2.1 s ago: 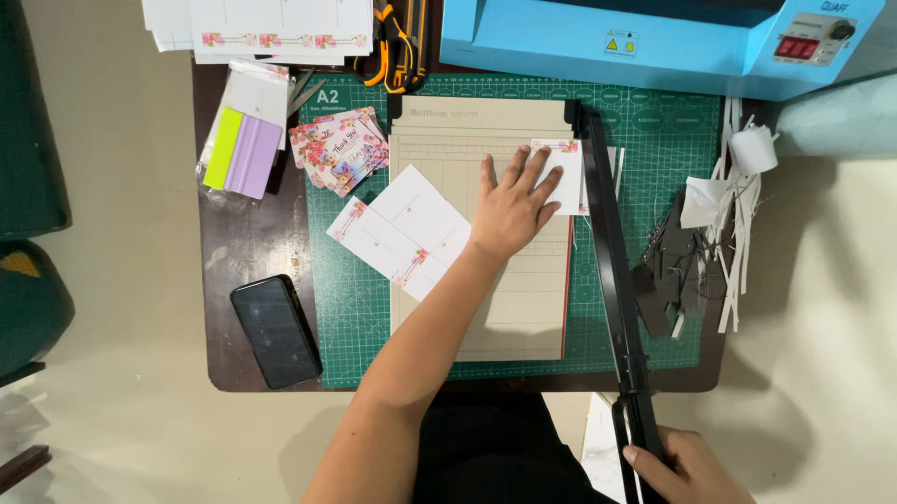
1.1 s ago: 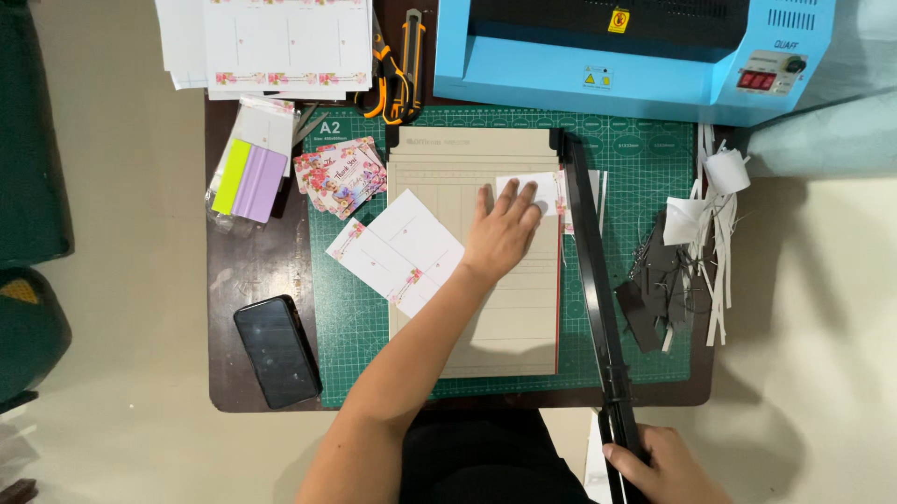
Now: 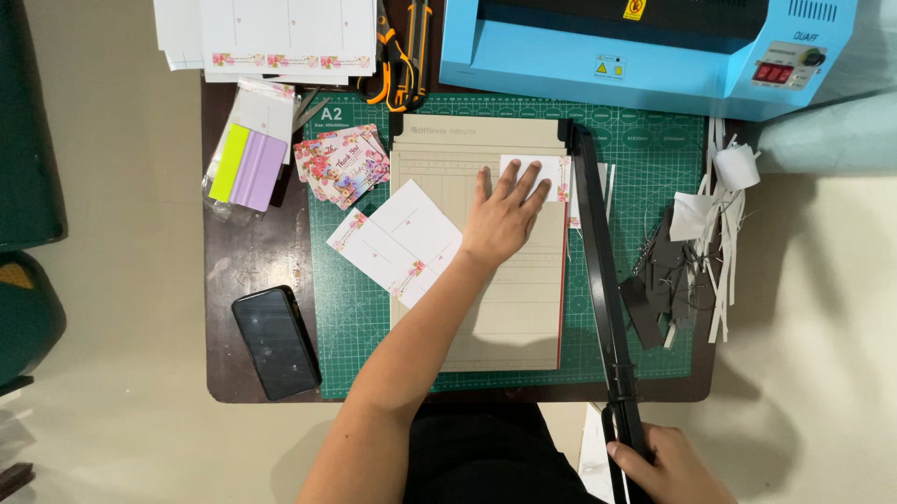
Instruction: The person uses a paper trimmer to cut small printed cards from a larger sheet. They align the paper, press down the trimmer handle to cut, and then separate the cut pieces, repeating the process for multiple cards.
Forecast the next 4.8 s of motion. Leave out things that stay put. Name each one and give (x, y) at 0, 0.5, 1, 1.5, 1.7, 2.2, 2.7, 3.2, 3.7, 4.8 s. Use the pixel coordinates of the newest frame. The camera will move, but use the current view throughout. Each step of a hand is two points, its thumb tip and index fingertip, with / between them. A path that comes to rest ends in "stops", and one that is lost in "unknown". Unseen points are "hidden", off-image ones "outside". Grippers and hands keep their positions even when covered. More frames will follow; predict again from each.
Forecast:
black paper trimmer blade arm: (608, 322) (610, 323) (609, 322) (611, 323) (610, 323) (610, 323) (577, 291) (615, 326) (606, 331) (606, 331)
small white floral card: (535, 179) (534, 180) (532, 181) (534, 181) (535, 182) (535, 181) (536, 181) (549, 191) (589, 209) (536, 228)
small white floral card: (594, 193) (594, 193) (594, 193) (594, 193) (594, 193) (594, 193) (594, 193) (594, 193) (594, 193) (633, 240)
left hand: (538, 208)/(547, 181) (539, 208)/(547, 181) (538, 206)/(547, 181) (539, 205)/(548, 180) (540, 205)/(549, 179) (539, 206)/(548, 180) (538, 204)/(549, 181) (540, 208)/(549, 182) (529, 219)/(532, 185) (570, 273)/(556, 252)
right hand: (611, 446)/(636, 465) (611, 447)/(640, 466) (611, 447)/(638, 466) (612, 446)/(635, 465) (612, 446)/(637, 465) (610, 445)/(633, 466) (560, 399)/(576, 421) (622, 448)/(655, 471) (613, 267)/(617, 267) (639, 252)/(656, 236)

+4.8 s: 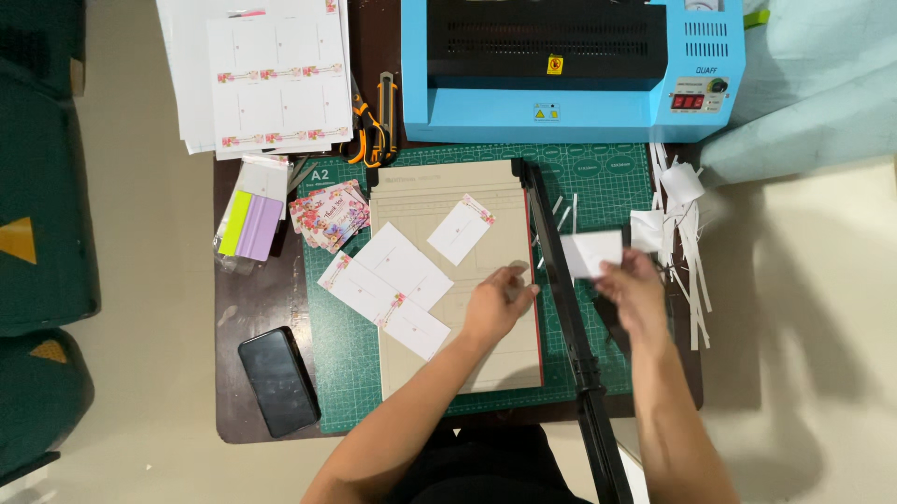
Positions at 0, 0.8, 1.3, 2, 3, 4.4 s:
small white floral card: (590, 255) (614, 299) (587, 288) (508, 271) (508, 263) (443, 235)
left hand: (540, 292)/(527, 274) (561, 286)/(553, 284) (548, 288)/(540, 261) (481, 257)/(482, 261) (483, 248)/(485, 249) (426, 232)/(420, 234)
right hand: (602, 266)/(617, 252) (624, 319)/(636, 311) (586, 306)/(599, 298) (534, 279)/(533, 277) (532, 286)/(531, 279) (523, 285)/(520, 283)

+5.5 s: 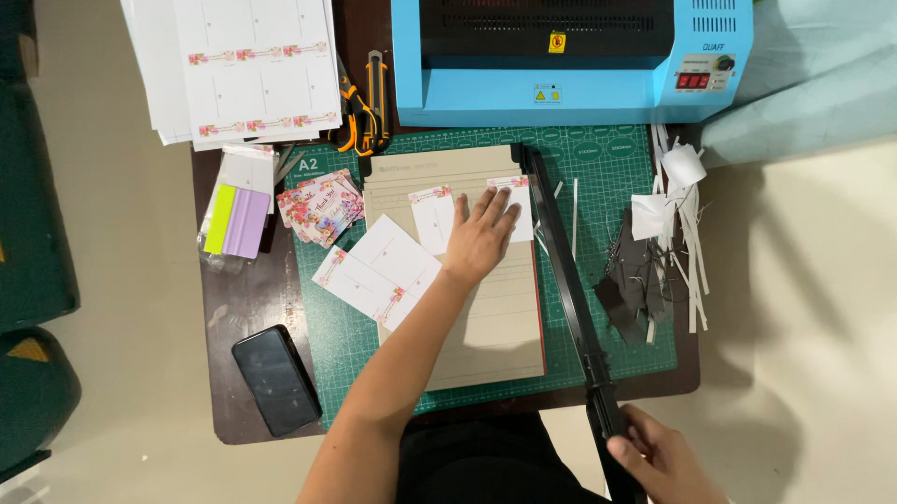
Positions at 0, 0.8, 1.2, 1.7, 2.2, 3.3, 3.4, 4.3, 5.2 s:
black paper trimmer blade arm: (582, 325) (583, 327) (582, 326) (548, 296) (581, 328) stops
small white floral card: (510, 209) (510, 209) (510, 210) (512, 211) (509, 211) (505, 227) (505, 234) (509, 210) (508, 209)
left hand: (513, 226)/(518, 206) (515, 228)/(518, 205) (517, 228)/(517, 206) (518, 228)/(519, 207) (505, 237)/(519, 211) (506, 262)/(518, 243) (516, 266)/(514, 255) (515, 235)/(518, 207) (514, 232)/(519, 206)
right hand: (611, 438)/(602, 412) (604, 455)/(627, 467) (602, 455)/(624, 466) (549, 409)/(566, 425) (599, 453)/(623, 466) stops

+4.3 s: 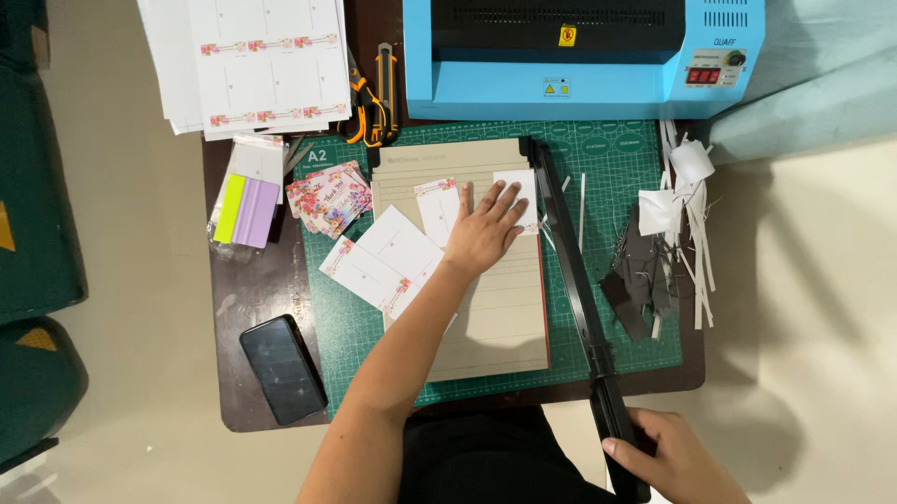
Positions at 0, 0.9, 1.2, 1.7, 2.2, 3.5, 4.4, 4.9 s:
black paper trimmer blade arm: (589, 319) (589, 317) (589, 318) (588, 318) (565, 313) (585, 318) stops
small white floral card: (439, 211) (439, 211) (439, 211) (439, 211) (439, 211) (440, 226) (443, 239) (443, 239)
small white floral card: (516, 203) (517, 202) (517, 203) (517, 203) (520, 204) (525, 215) (435, 201) (435, 201)
long two-card floral paper strip: (387, 290) (387, 290) (387, 290) (387, 290) (387, 290) (387, 290) (392, 291) (435, 270)
left hand: (522, 228)/(526, 200) (521, 225)/(527, 200) (523, 226)/(527, 198) (523, 227)/(529, 198) (526, 228)/(529, 200) (433, 228)/(430, 198) (347, 249)/(330, 236) (368, 268)/(365, 261)
right hand: (607, 443)/(631, 456) (608, 443)/(628, 457) (606, 441)/(624, 457) (607, 443)/(623, 457) (571, 421)/(591, 446) (529, 228)/(546, 227) (458, 308)/(448, 283) (529, 274)/(521, 264)

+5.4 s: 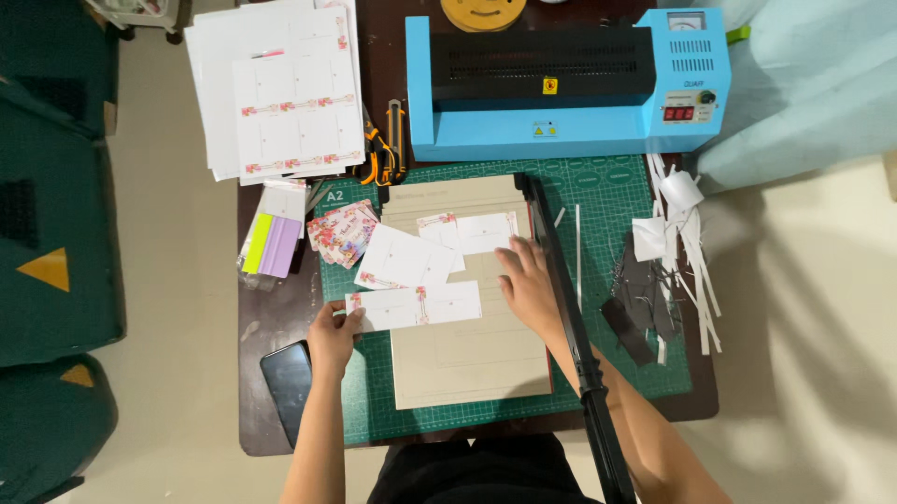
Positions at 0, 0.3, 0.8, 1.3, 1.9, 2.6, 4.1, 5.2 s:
black paper trimmer blade arm: (579, 336) (579, 336) (579, 336) (576, 332) (574, 332) (574, 333) (547, 297) (570, 335)
small white floral card: (486, 232) (449, 227) hidden hidden hidden hidden hidden hidden
long two-card floral paper strip: (413, 307) (405, 325) (467, 229) stops
left hand: (357, 313)/(351, 309) (342, 324)/(342, 322) (435, 243)/(412, 218) (523, 256)/(512, 223) stops
right hand: (499, 277)/(497, 251) (470, 273)/(462, 247) (580, 308)/(571, 293) (598, 442)/(603, 433) (595, 438)/(600, 445) (596, 440)/(602, 446) (548, 413)/(570, 400) (583, 431)/(604, 448)

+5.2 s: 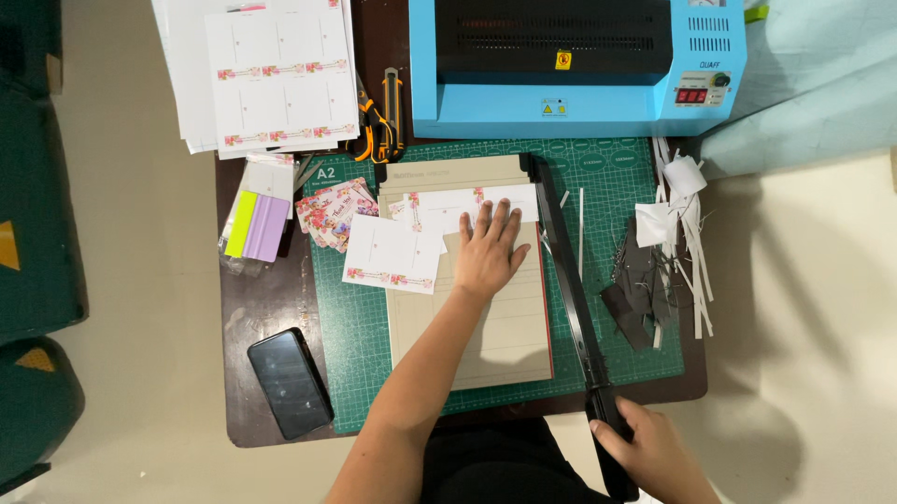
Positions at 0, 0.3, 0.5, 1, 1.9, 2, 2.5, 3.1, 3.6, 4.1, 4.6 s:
long two-card floral paper strip: (472, 209) (472, 208) (472, 207) (475, 208) (523, 203) (525, 202) stops

